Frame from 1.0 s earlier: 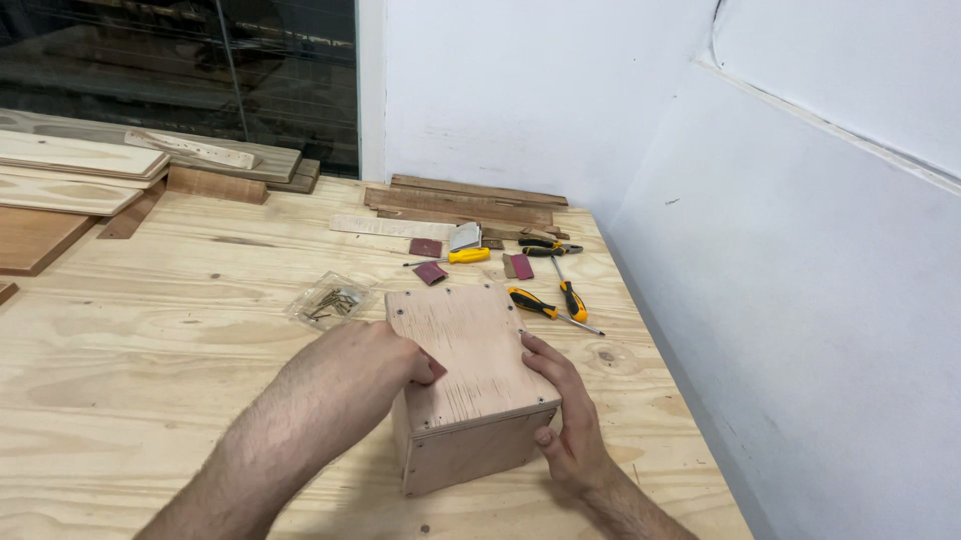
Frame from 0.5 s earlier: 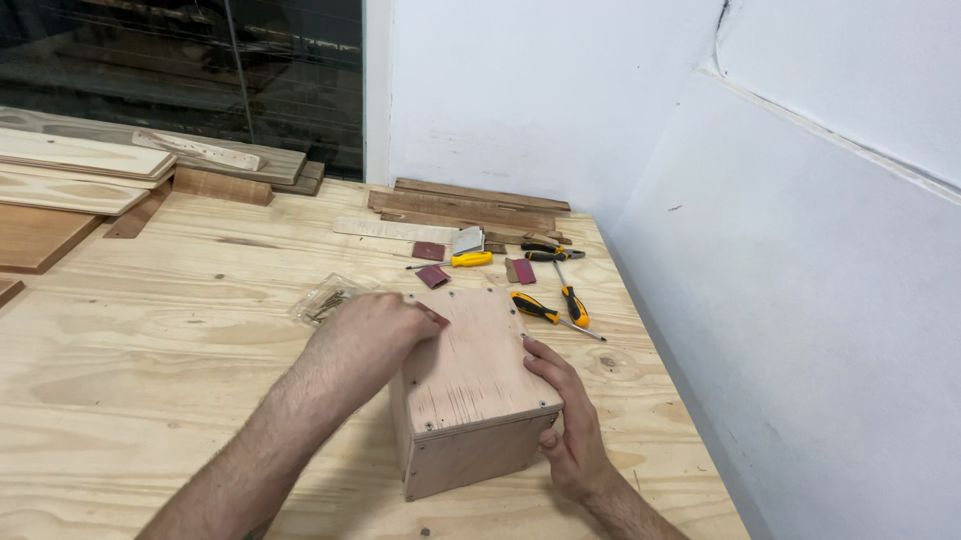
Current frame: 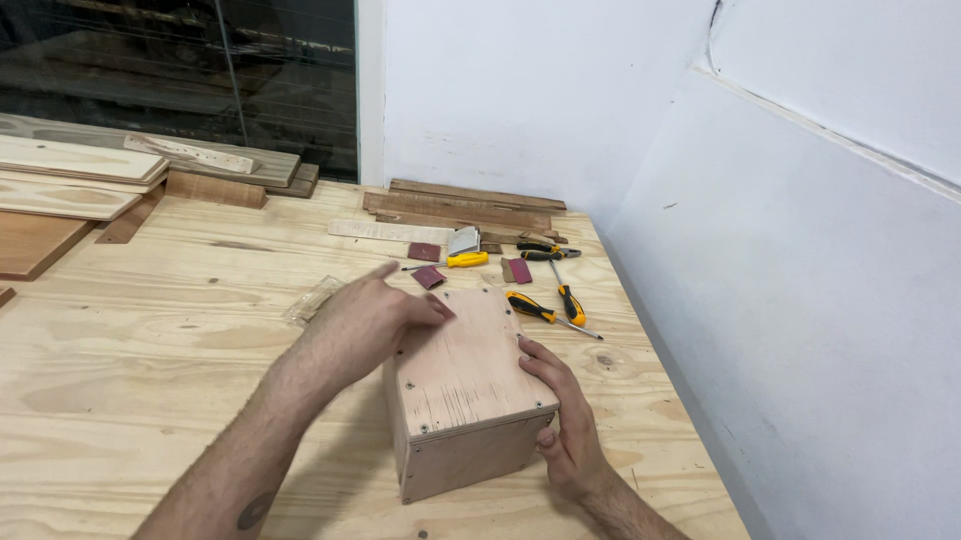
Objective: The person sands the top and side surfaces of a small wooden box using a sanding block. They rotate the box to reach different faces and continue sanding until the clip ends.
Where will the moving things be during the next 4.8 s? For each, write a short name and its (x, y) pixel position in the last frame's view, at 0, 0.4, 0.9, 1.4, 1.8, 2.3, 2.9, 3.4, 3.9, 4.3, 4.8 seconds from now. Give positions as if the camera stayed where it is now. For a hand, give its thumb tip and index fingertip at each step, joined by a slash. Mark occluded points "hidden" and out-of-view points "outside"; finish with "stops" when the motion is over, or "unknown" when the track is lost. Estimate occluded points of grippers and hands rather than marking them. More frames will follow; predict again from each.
small wooden box: (468, 391) (466, 392) (466, 391) (466, 393) (464, 394) (467, 393) (466, 365) stops
maroon sandpaper piece: (438, 307) (424, 287) (461, 325) (497, 419) (506, 377) (507, 416) (497, 379) (447, 327) (423, 307) (436, 329) (529, 396)
left hand: (399, 330)/(447, 327) (396, 318)/(440, 304) (437, 336)/(466, 339) (470, 423)/(493, 431) (488, 400)/(517, 402) (469, 409)/(506, 422) (441, 381)/(497, 390) (433, 366)/(471, 355) (389, 325)/(444, 323) (391, 322)/(439, 327) (493, 399)/(536, 402)
right hand: (547, 431)/(521, 361) (548, 428)/(521, 359) (546, 427)/(519, 359) (548, 428)/(520, 360) (557, 437)/(533, 346) (570, 417)/(548, 329) (542, 382)/(555, 333) (518, 398)/(543, 330) (531, 396)/(543, 331) (532, 397)/(541, 331) (540, 404)/(549, 332)

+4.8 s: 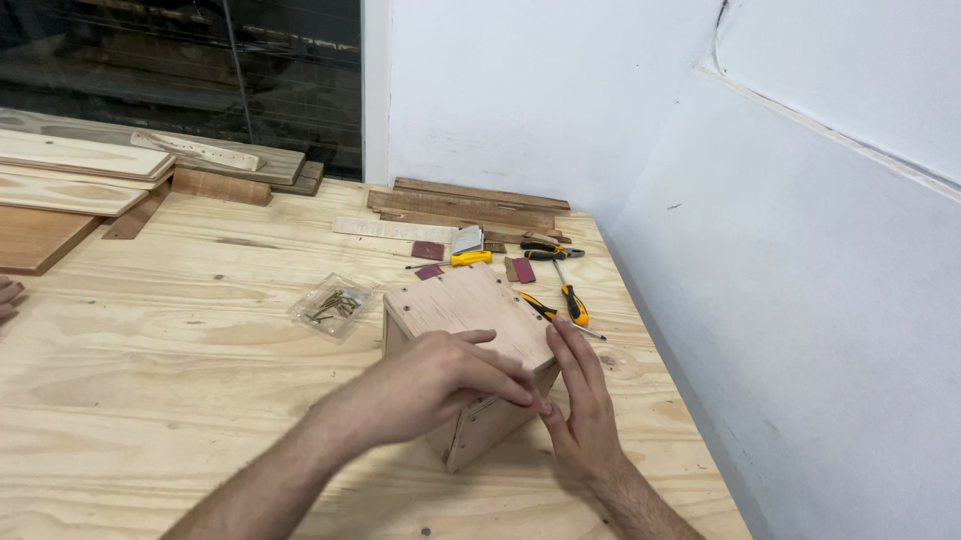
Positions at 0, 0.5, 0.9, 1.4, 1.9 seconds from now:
maroon sandpaper piece: (533, 395) (589, 370) (571, 359) (543, 291) (545, 368)
left hand: (497, 397)/(540, 400) (487, 422)/(514, 313) (460, 458)/(458, 331) (388, 321)/(391, 266) (440, 432)/(423, 308)
right hand: (544, 402)/(553, 331) (583, 370)/(582, 365) (556, 369)/(560, 339) (541, 296)/(536, 292) (550, 355)/(550, 353)

